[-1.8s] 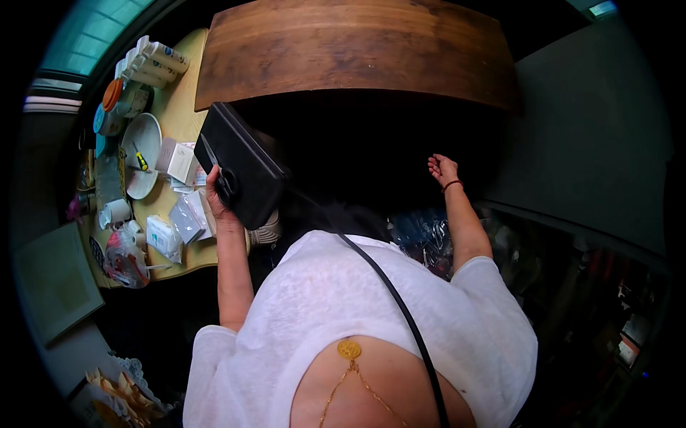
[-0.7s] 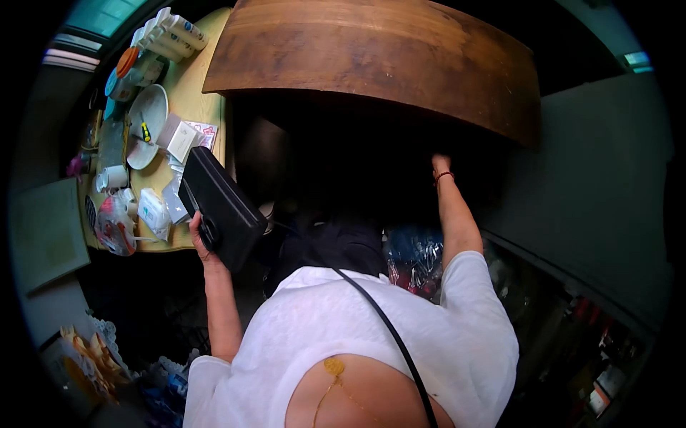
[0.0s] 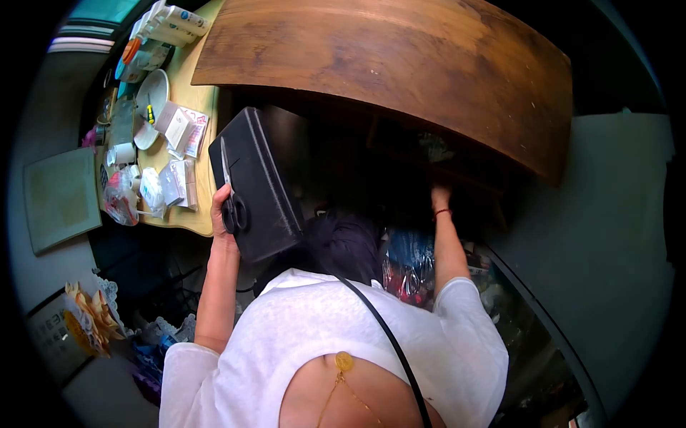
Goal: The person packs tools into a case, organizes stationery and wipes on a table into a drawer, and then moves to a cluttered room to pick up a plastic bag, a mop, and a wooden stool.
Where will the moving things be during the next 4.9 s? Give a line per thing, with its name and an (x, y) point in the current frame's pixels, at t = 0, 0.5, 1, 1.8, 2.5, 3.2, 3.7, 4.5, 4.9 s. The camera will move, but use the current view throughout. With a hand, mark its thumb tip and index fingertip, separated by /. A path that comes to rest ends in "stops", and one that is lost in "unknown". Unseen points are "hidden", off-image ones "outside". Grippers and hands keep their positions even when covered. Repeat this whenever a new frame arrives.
black tool case: (257, 184) (361, 193) (418, 199) (436, 185) (442, 167) (438, 167) hidden hidden hidden
black-handled scissors: (230, 195) (347, 190) (404, 188) (387, 180) (398, 180) (410, 180) hidden hidden hidden
wooden drawer with assorted tools: (434, 158) (445, 179) (445, 179) (445, 179) (445, 179) (445, 179) (411, 150) hidden hidden
Women's Day card pack: (174, 183) (174, 183) (174, 183) (174, 183) (174, 183) (174, 183) (174, 183) (180, 178) (189, 170)
left hand: (224, 186)/(244, 175) (347, 181)/(350, 184) (411, 181)/(405, 179) (386, 169)/(388, 166) (397, 172)/(400, 167) (412, 167)/(412, 162) (305, 174)/(306, 168) (173, 198)/(158, 200) (165, 193)/(161, 186)
right hand: (431, 175)/(437, 168) (425, 214)/(422, 212) (430, 208)/(424, 202) (451, 186)/(440, 184) (458, 167)/(455, 165) (428, 219)/(426, 217) (448, 159)/(446, 150) (376, 150)/(370, 147) (228, 165)/(227, 166)

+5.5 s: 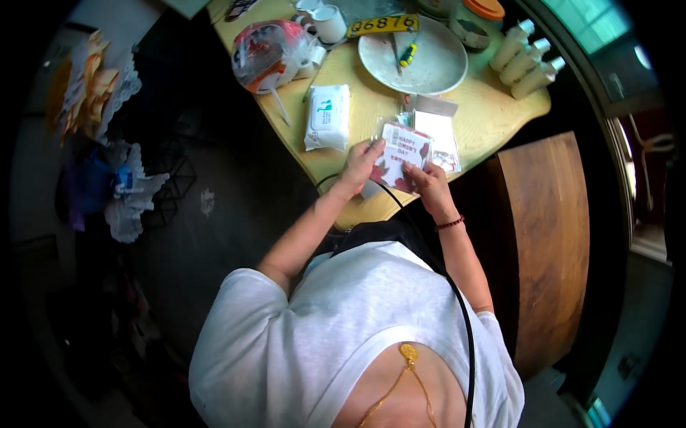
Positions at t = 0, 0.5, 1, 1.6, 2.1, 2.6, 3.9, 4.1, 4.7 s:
Women's Day card pack: (402, 156) (450, 154) (474, 177) (463, 174) (464, 176) (431, 217) (366, 140) stops
blue envelope pack: (372, 184) (372, 184) (382, 162) (324, 90) (375, 140) (388, 208) (374, 170) stops
left hand: (382, 143)/(391, 145) (341, 135)/(328, 111) (389, 186)/(380, 139) (299, 92)/(316, 78) (334, 123)/(361, 116) (411, 188)/(424, 183) (368, 145)/(360, 145) (367, 147)/(353, 142) (392, 143)/(377, 130)
right hand: (408, 166)/(404, 165) (460, 158)/(455, 156) (480, 184)/(476, 181) (471, 181)/(466, 176) (476, 183)/(471, 176) (455, 210)/(444, 193) (380, 143)/(392, 144) (419, 135)/(442, 126) (432, 135)/(433, 134)

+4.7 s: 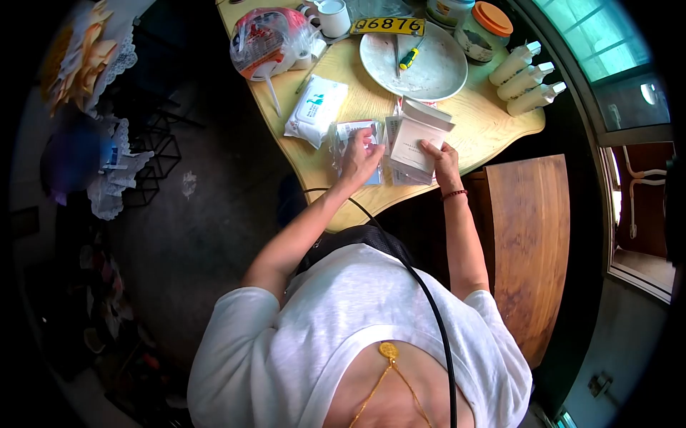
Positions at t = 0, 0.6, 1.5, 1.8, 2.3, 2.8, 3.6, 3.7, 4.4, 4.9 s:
white card pack with gray header: (419, 140) (473, 140) (421, 141) (423, 143) (420, 140) (414, 133) (356, 134) stops
colorful birthday topper pack: (392, 134) (385, 140) (344, 154) (351, 158) (305, 170) (287, 171) (285, 174) (287, 174) (294, 171) (296, 174)
left hand: (382, 146)/(369, 131) (373, 126)/(380, 128) (352, 139)/(372, 164) (356, 143)/(379, 170) (307, 157)/(331, 170) (283, 159)/(311, 166) (280, 163)/(306, 169) (281, 162)/(308, 168) (293, 163)/(312, 165) (294, 164)/(313, 169)
right hand: (424, 142)/(424, 141) (480, 145)/(468, 139) (418, 148)/(419, 143) (402, 155)/(398, 154) (408, 151)/(437, 146) (422, 134)/(422, 138) (368, 138)/(388, 131) (367, 138)/(387, 132) (377, 149)/(383, 141) (377, 149)/(382, 140)

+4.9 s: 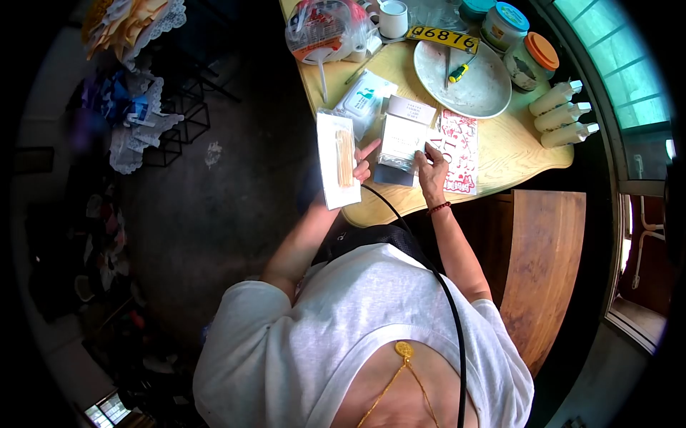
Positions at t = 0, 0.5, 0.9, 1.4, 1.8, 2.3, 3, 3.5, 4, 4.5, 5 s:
colorful birthday topper pack: (339, 159) (336, 158) (328, 164) (355, 156) (455, 163) (503, 202) (504, 207) (390, 158) (382, 159) (363, 165) (347, 163)
red and white topper pack: (459, 152) (459, 152) (462, 154) (475, 174) (547, 212) (547, 246) stops
white LOVE card: (436, 143) (436, 143) (449, 154) (474, 167) (548, 213) (554, 250) (564, 257) (468, 181) (416, 139) (428, 133) (398, 159)
left hand: (340, 149)/(359, 158) (339, 154)/(355, 155) (329, 156)/(348, 161) (357, 153)/(372, 158) (453, 136)/(456, 145) (508, 182)/(512, 192) (507, 186)/(509, 195) (378, 142)/(388, 145) (387, 143)/(386, 147) (369, 150)/(373, 157) (346, 146)/(353, 149)
right hand: (418, 153)/(424, 145) (422, 155)/(428, 149) (449, 168)/(474, 165) (473, 180)/(472, 178) (537, 227)/(536, 222) (549, 261)/(550, 259) (559, 271)/(561, 271) (485, 195)/(489, 175) (426, 158)/(424, 156) (439, 154)/(435, 153) (407, 179)/(409, 181)

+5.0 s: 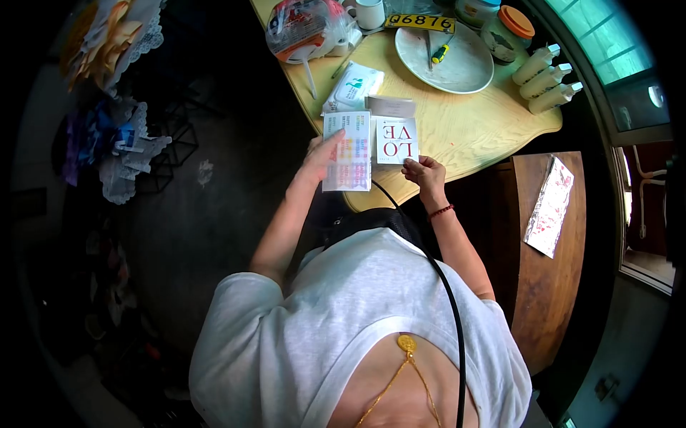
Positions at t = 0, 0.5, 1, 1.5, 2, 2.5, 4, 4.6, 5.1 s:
colorful birthday topper pack: (347, 151) (398, 152) (536, 240) (550, 287) (561, 279) (544, 273) (547, 234) (383, 134) (383, 139)
red and white topper pack: (550, 207) (550, 207) (550, 207) (552, 209) (552, 209) (553, 251) (527, 241) (379, 146) (378, 153)
left hand: (344, 133)/(351, 137) (390, 131)/(397, 134) (504, 205)/(503, 198) (531, 246)/(543, 237) (527, 211)/(533, 212) (533, 252)/(540, 253) (545, 244)/(542, 238) (381, 139)/(381, 133) (374, 140)/(376, 131)
right hand: (409, 158)/(410, 160) (425, 165)/(416, 164) (530, 251)/(529, 244) (546, 293)/(546, 287) (557, 287)/(556, 281) (556, 259)/(552, 253) (549, 245)/(551, 241) (420, 153)/(427, 153) (438, 173)/(436, 172)

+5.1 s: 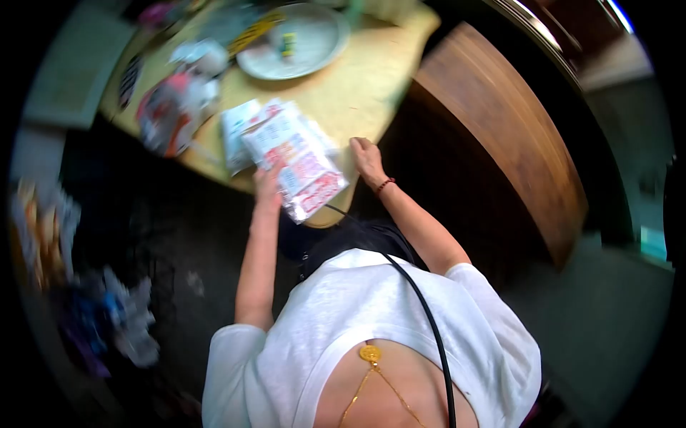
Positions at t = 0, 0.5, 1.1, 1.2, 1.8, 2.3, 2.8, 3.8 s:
colorful birthday topper pack: (289, 153) (287, 144) (364, 157) (382, 154) (456, 174) (470, 173) (449, 171) (433, 175)
red and white topper pack: (297, 166) (299, 163) (366, 178) (383, 176) (454, 193) (468, 190) (449, 190) (433, 194)
left hand: (283, 160)/(279, 151) (283, 156)/(279, 143) (360, 165)/(353, 150) (381, 161)/(373, 147) (459, 181)/(449, 173) (474, 179)/(463, 170) (450, 178)/(442, 169) (426, 181)/(426, 168)
right hand: (355, 141)/(355, 142) (481, 210)/(479, 208) (488, 197)/(487, 193) (491, 206)/(489, 202) (495, 262)/(497, 263) (486, 238)/(486, 238) (480, 210)/(481, 205) (465, 221)/(465, 215)

